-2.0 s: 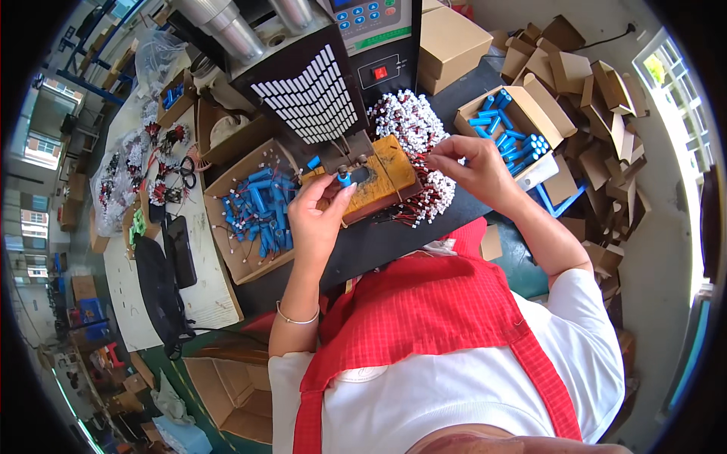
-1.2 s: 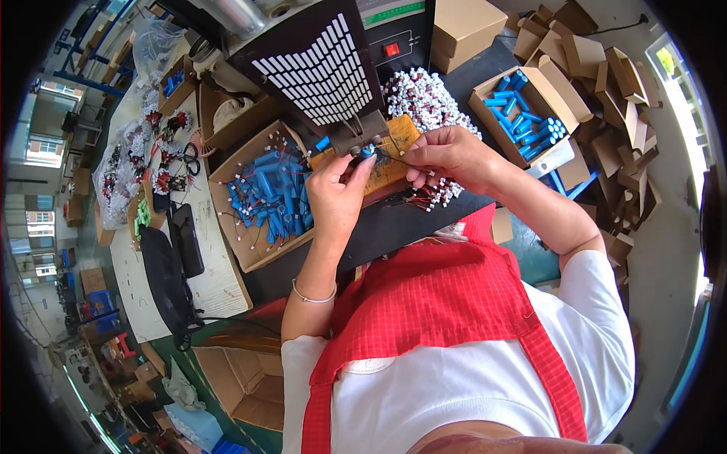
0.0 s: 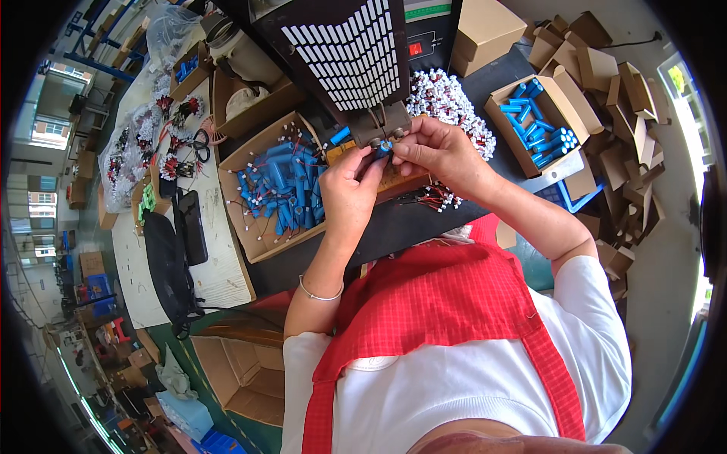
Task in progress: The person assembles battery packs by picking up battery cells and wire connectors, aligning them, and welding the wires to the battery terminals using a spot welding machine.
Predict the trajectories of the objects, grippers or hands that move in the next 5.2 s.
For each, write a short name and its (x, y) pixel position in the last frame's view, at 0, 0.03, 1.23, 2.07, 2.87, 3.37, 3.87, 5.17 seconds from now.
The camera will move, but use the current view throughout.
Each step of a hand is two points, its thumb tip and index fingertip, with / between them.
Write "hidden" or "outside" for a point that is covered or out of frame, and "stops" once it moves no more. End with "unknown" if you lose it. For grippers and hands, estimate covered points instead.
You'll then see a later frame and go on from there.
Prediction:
bunch of blue battery cells: hidden hidden (536, 136) (540, 110) (510, 201) (463, 253) (460, 236) (373, 164)
left hand: (380, 159)/(372, 148) (380, 159)/(372, 147) (540, 184)/(541, 156) (552, 115)/(556, 124) (524, 188)/(523, 180) (473, 242)/(477, 224) (475, 241)/(475, 227) (389, 157)/(376, 145)
right hand: (400, 146)/(394, 138) (400, 146)/(394, 137) (545, 150)/(547, 138) (550, 102)/(542, 90) (489, 220)/(497, 169) (468, 260)/(453, 227) (440, 130)/(446, 127) (415, 144)/(413, 148)

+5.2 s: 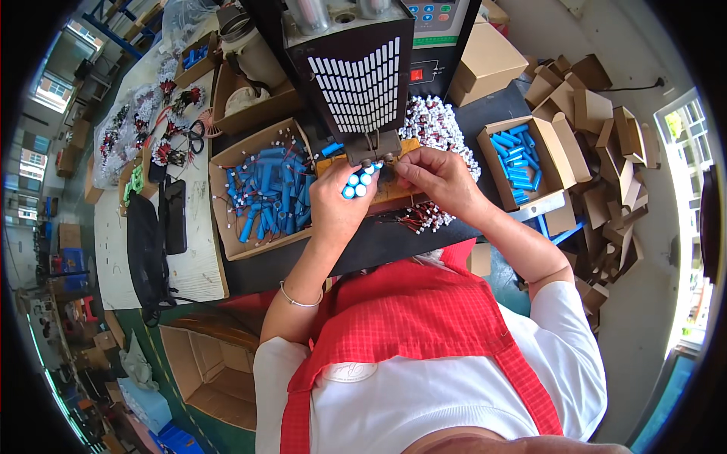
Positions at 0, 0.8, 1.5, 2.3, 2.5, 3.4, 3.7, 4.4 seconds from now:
bunch of blue battery cells: (359, 182) (359, 183) (357, 220) (342, 191) (350, 187) (256, 193) (261, 206) (359, 190)
red and black wire with white connector: (389, 166) (386, 183) (383, 200) (393, 198) (388, 178) hidden hidden hidden
red and black wire with white connector: hidden hidden hidden hidden hidden hidden (430, 161) (443, 174)
left hand: (375, 176)/(365, 163) (375, 178)/(361, 167) (359, 203)/(366, 193) (363, 194)/(358, 177) (372, 187)/(360, 173) (278, 179)/(268, 173) (265, 194)/(261, 183) (383, 186)/(372, 169)

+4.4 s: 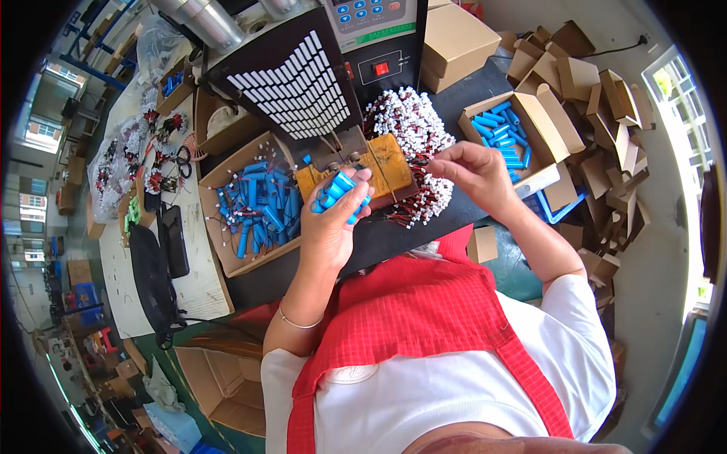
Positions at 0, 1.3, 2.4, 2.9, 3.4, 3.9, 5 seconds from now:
bunch of blue battery cells: (338, 194) (325, 192) (272, 197) (246, 256) (268, 236) (272, 241) (287, 240)
red and black wire with white connector: (423, 166) (374, 177) hidden hidden hidden hidden hidden
left hand: (360, 187)/(350, 171) (344, 189)/(337, 178) (295, 186)/(282, 175) (259, 237)/(246, 227) (261, 225)/(260, 213) (283, 218)/(287, 204) (278, 234)/(276, 217)
right hand: (435, 166)/(436, 166) (390, 177)/(385, 178) (432, 201)/(409, 177) (599, 448)/outside outside unknown

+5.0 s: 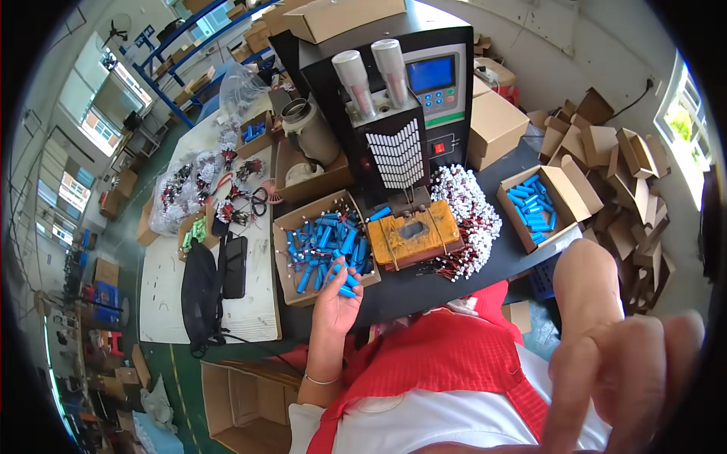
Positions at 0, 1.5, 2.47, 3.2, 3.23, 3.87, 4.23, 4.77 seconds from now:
bunch of blue battery cells: (344, 280) (402, 305) (396, 238) (380, 242) (378, 242) (392, 236) (376, 240) (326, 250)
red and black wire with white connector: hidden (490, 230) (415, 224) (422, 241) (421, 240) (413, 221) (407, 226) hidden
left hand: (338, 273)/(337, 261) (422, 305)/(421, 297) (408, 235)/(401, 224) (405, 243)/(400, 233) (400, 242)/(397, 231) (410, 231)/(402, 218) (390, 233)/(381, 222) (325, 240)/(327, 230)

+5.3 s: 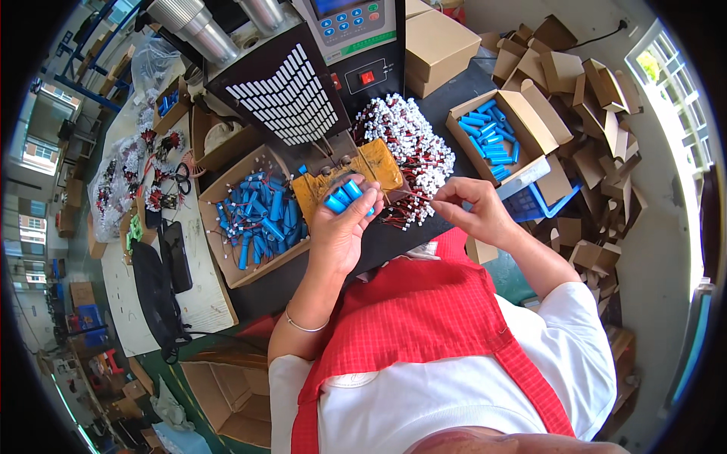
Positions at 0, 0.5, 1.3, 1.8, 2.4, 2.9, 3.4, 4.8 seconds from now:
bunch of blue battery cells: (345, 197) (343, 199) (332, 193) (318, 198) (328, 200) (320, 202) (337, 212) (332, 190)
red and black wire with white connector: (423, 201) (375, 180) (361, 188) (358, 199) (367, 203) (359, 202) (373, 214) (364, 176)
left hand: (369, 196)/(361, 179) (367, 198)/(357, 182) (345, 185)/(336, 176) (336, 194)/(328, 181) (342, 196)/(332, 181) (338, 196)/(329, 183) (352, 203)/(342, 189) (350, 190)/(338, 179)
right hand: (438, 208)/(439, 206) (386, 182)/(386, 187) (373, 189)/(374, 193) (452, 153)/(435, 118) (670, 200)/(692, 129) unknown

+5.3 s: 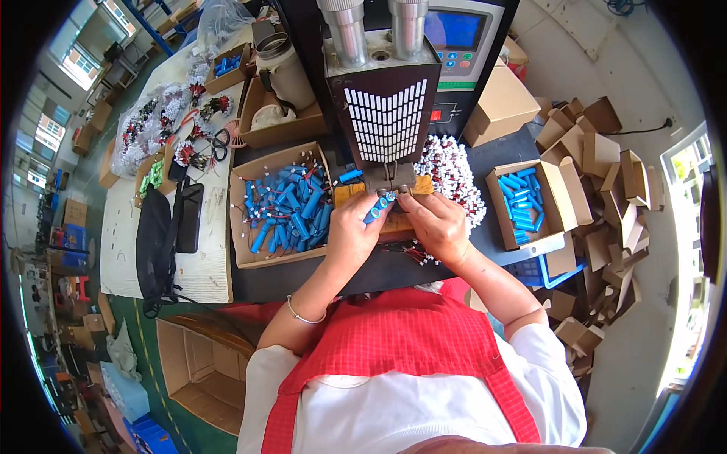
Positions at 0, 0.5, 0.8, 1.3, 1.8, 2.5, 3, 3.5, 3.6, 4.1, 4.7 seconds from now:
bunch of blue battery cells: (378, 207) (345, 206) (283, 211) (281, 223) (376, 238) (376, 207) (369, 214) (369, 208) (373, 209) (375, 206) (301, 211)
red and black wire with white connector: (398, 194) (377, 204) hidden hidden hidden hidden hidden hidden hidden hidden hidden
red and black wire with white connector: hidden hidden hidden (477, 182) (421, 266) (397, 201) (402, 222) (398, 201) (397, 199) (396, 197) hidden
left hand: (387, 206)/(383, 197) (358, 207)/(351, 194) (298, 212)/(293, 204) (295, 228)/(292, 210) (398, 245)/(396, 225) (391, 207)/(387, 194) (385, 214)/(381, 200) (381, 211)/(378, 198) (384, 208)/(380, 195) (388, 205)/(383, 197) (311, 212)/(311, 200)
right hand: (413, 213)/(404, 194) (429, 204)/(427, 188) (447, 174)/(450, 170) (489, 190)/(491, 196) (439, 273)/(436, 264) (405, 207)/(405, 214) (418, 229)/(413, 229) (410, 212)/(407, 206) (408, 210)/(406, 205) (405, 204)/(400, 199) (453, 182)/(459, 182)

